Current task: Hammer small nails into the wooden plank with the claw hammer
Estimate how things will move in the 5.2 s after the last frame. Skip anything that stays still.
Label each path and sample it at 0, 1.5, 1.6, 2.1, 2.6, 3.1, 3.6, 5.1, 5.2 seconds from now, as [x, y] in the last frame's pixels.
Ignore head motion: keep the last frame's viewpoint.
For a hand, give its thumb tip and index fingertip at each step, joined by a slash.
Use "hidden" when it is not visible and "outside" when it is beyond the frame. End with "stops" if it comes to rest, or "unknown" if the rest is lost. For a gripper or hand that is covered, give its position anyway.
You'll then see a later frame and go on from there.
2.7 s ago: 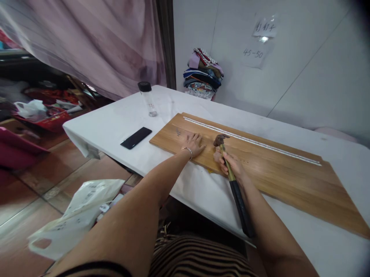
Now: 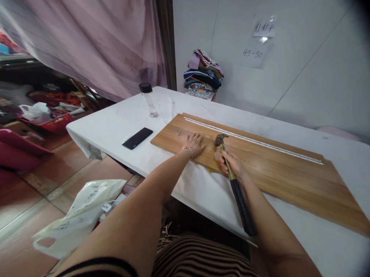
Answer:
left hand: [205, 144]/[204, 138] [205, 144]/[204, 138] [205, 144]/[203, 138] [205, 144]/[203, 138] [205, 144]/[203, 139] [205, 144]/[204, 138] [205, 144]/[203, 139] [202, 141]/[203, 146] [205, 143]/[206, 148]

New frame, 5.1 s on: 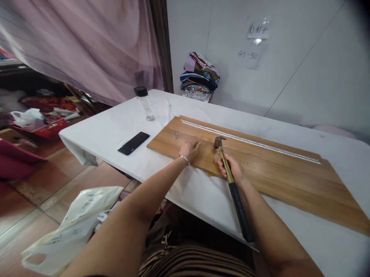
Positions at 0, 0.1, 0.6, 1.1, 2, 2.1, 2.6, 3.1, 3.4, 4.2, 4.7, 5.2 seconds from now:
claw hammer with black grip: [232, 185] [233, 185] [217, 188] [190, 180] [192, 180] [192, 179] [192, 178] [192, 178] stops
left hand: [200, 143]/[201, 148] [204, 145]/[205, 150] [223, 147]/[221, 156] [205, 137]/[204, 149] [212, 143]/[210, 153] stops
right hand: [222, 152]/[217, 154] [222, 153]/[218, 154] [217, 156]/[213, 148] [249, 150]/[246, 145] [253, 162]/[255, 159] stops

